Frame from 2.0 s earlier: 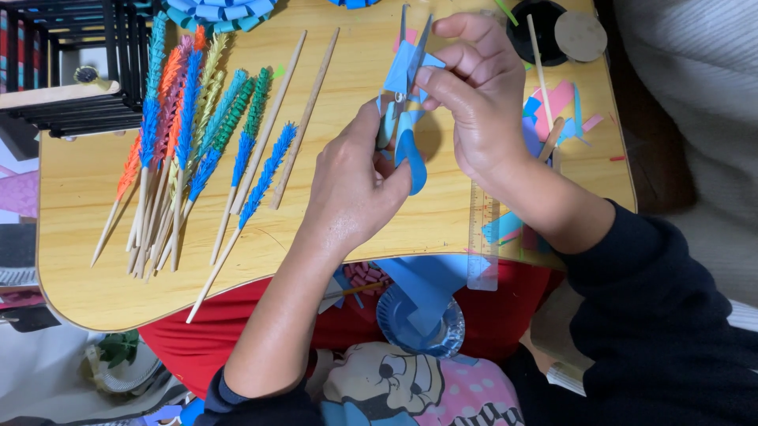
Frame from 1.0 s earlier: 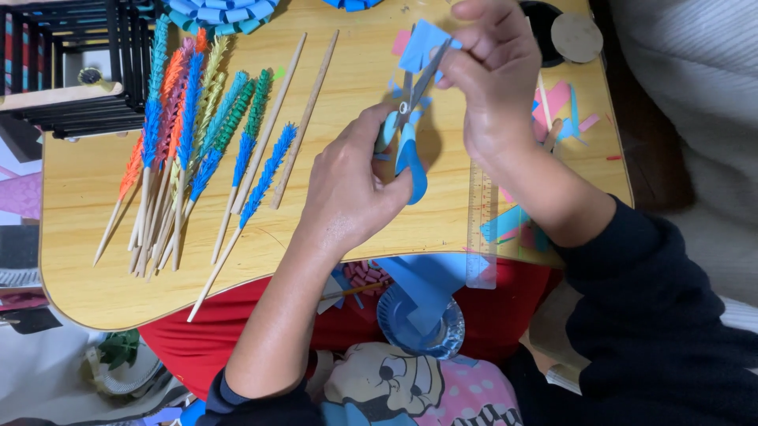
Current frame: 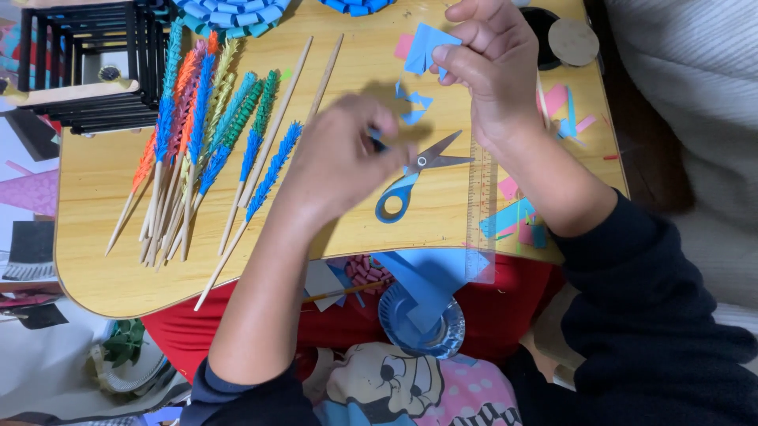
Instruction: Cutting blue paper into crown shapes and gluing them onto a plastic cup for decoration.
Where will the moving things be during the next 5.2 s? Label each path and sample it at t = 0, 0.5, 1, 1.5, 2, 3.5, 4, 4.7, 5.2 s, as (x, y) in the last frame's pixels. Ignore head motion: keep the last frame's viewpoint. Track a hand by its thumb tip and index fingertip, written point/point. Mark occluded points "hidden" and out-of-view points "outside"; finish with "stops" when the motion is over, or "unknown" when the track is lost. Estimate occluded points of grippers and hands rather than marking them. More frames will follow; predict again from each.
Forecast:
blue zigzag paper strip: (429, 49) (410, 75) (422, 59) (413, 55) (412, 62) (429, 48) (422, 53) (455, 46) (437, 50)
left hand: (420, 142)/(396, 162) (404, 93)/(396, 110) (396, 117)/(380, 133) (392, 40)/(407, 31) (396, 56)/(398, 36) (368, 53)/(352, 43) (373, 38)/(391, 52) (326, 38)/(317, 42) (425, 88)/(409, 84)
right hand: (437, 52)/(453, 24) (417, 79)/(429, 44) (429, 65)/(438, 40) (424, 62)/(421, 39) (439, 40)/(411, 45) (445, 38)/(449, 36) (426, 56)/(441, 34) (478, 5)/(482, 0) (455, 22)/(461, 22)

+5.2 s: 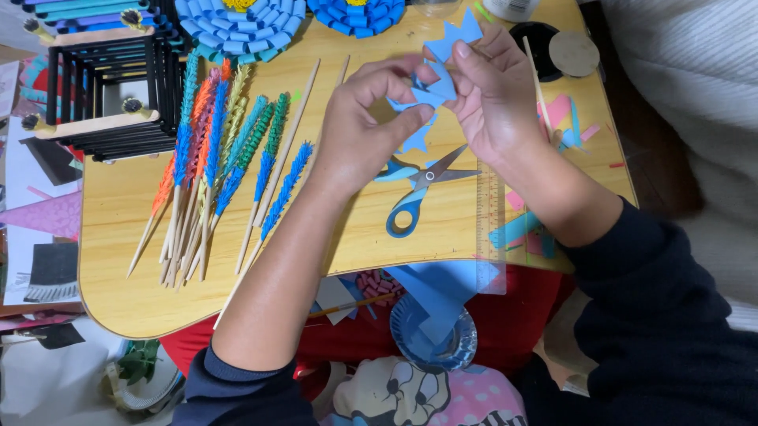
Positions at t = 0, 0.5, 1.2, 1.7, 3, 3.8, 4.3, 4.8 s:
blue zigzag paper strip: (441, 73) (422, 62) (425, 67) (420, 70) (397, 55) (402, 78) (392, 83) (393, 86)
left hand: (430, 111)/(415, 108) (386, 87)/(367, 102) (387, 104)/(370, 110) (382, 128)/(375, 99) (322, 89)/(304, 58) (385, 95)/(377, 103) (378, 88)/(363, 104) (379, 91)/(365, 107)
right hand: (457, 46)/(462, 45) (476, 33)/(488, 41) (487, 21)/(505, 27) (511, 6)/(519, 10) outside (439, 58)/(447, 55) (433, 14)/outside unknown

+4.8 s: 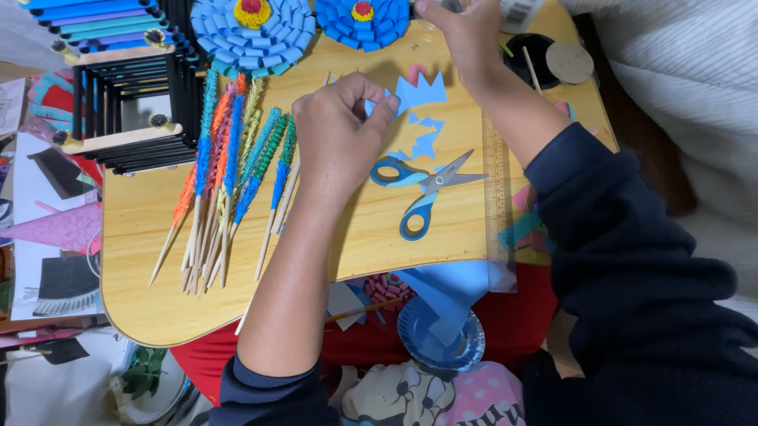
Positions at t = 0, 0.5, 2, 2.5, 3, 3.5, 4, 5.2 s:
blue zigzag paper strip: (409, 93) (399, 83) (425, 88) (435, 84) (437, 77) (448, 68) (451, 65) (438, 100)
clear plastic cup with yellow fringe: (440, 19) (442, 18) (431, 68) (429, 67) (435, 62) (450, 52) (454, 50) (422, 46)
left hand: (395, 98)/(383, 114) (385, 91)/(376, 105) (404, 81)/(388, 100) (413, 85)/(392, 100) (433, 63)/(384, 45) (432, 66)/(397, 104) (432, 65)/(415, 58) (455, 105)/(439, 62)

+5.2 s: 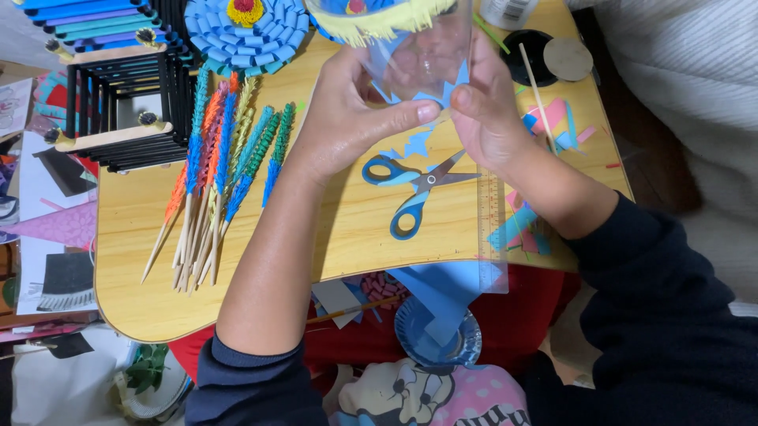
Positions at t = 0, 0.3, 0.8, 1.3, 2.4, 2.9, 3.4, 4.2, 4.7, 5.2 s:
blue zigzag paper strip: (424, 99) (430, 109) (427, 87) (431, 69) (422, 66) (420, 76) (414, 81) (420, 92) stops
clear plastic cup with yellow fringe: (405, 45) (419, 50) (425, 45) (422, 46) (402, 46) (407, 48) (414, 50) (416, 60) stops
left hand: (437, 105)/(423, 61) (441, 123)/(416, 91) (442, 104)/(434, 51) (437, 85)/(414, 76) (408, 69)/(409, 36) (404, 74)/(397, 14) (400, 76)/(405, 20) (403, 92)/(410, 20) (414, 96)/(412, 17) (418, 100)/(414, 28)
right hand: (454, 94)/(435, 32) (461, 113)/(426, 30) (454, 103)/(441, 29) (451, 85)/(482, 9) (436, 107)/(453, 36) (457, 72)/(456, 61) (444, 82)/(475, 34) (429, 104)/(468, 12) (433, 109)/(468, 15) (430, 113)/(473, 7)

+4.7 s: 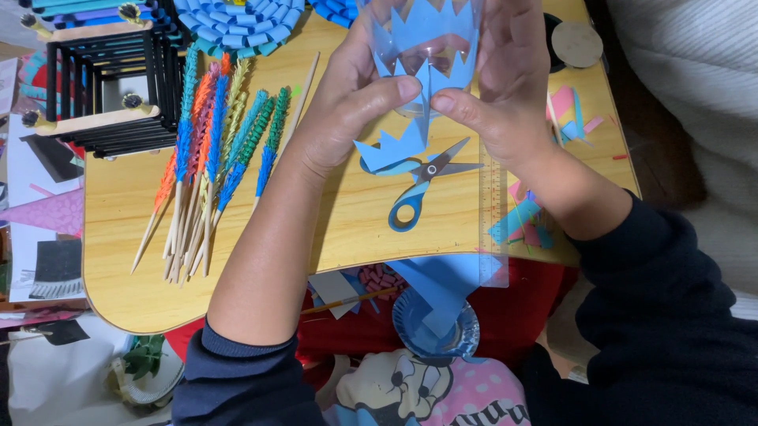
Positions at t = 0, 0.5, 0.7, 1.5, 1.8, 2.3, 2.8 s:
blue zigzag paper strip: (424, 78) (425, 79) (425, 87) (430, 81) (437, 75) (431, 63) (426, 65)
clear plastic cup with yellow fringe: (424, 47) (424, 47) (427, 41) (433, 36) (439, 35) (436, 34) (432, 49)
left hand: (418, 80)/outside (422, 85)/(419, 6) (421, 92)/(413, 3) (429, 81)/(419, 21) (433, 79)/(422, 25) (425, 66)/(427, 22) (407, 73)/(390, 40)
right hand: (438, 95)/outside (434, 99)/outside (436, 107)/outside (446, 105)/(461, 32) (450, 97)/(460, 29) (437, 91)/(452, 20) (419, 75)/(446, 6)

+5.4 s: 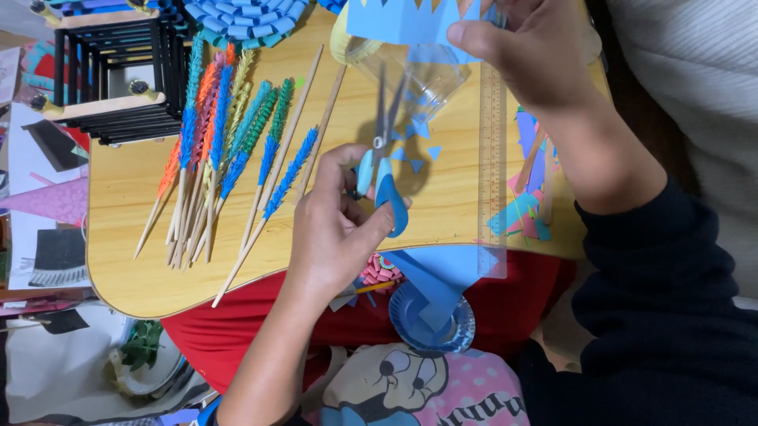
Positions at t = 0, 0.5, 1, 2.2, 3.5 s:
blue-handled scissors: (379, 149) (401, 137) (399, 133) (400, 137) (400, 141)
blue zigzag paper strip: (415, 24) (397, 71) (391, 84) (391, 91) (389, 97)
left hand: (399, 204)/(370, 164) (417, 189)/(398, 140) (419, 183)/(400, 134) (416, 185)/(397, 133) (412, 186)/(395, 140)
right hand: (453, 33)/(475, 28) (429, 71)/(437, 74) (419, 78)/(433, 93) (419, 89)/(430, 96) (418, 94)/(430, 97)

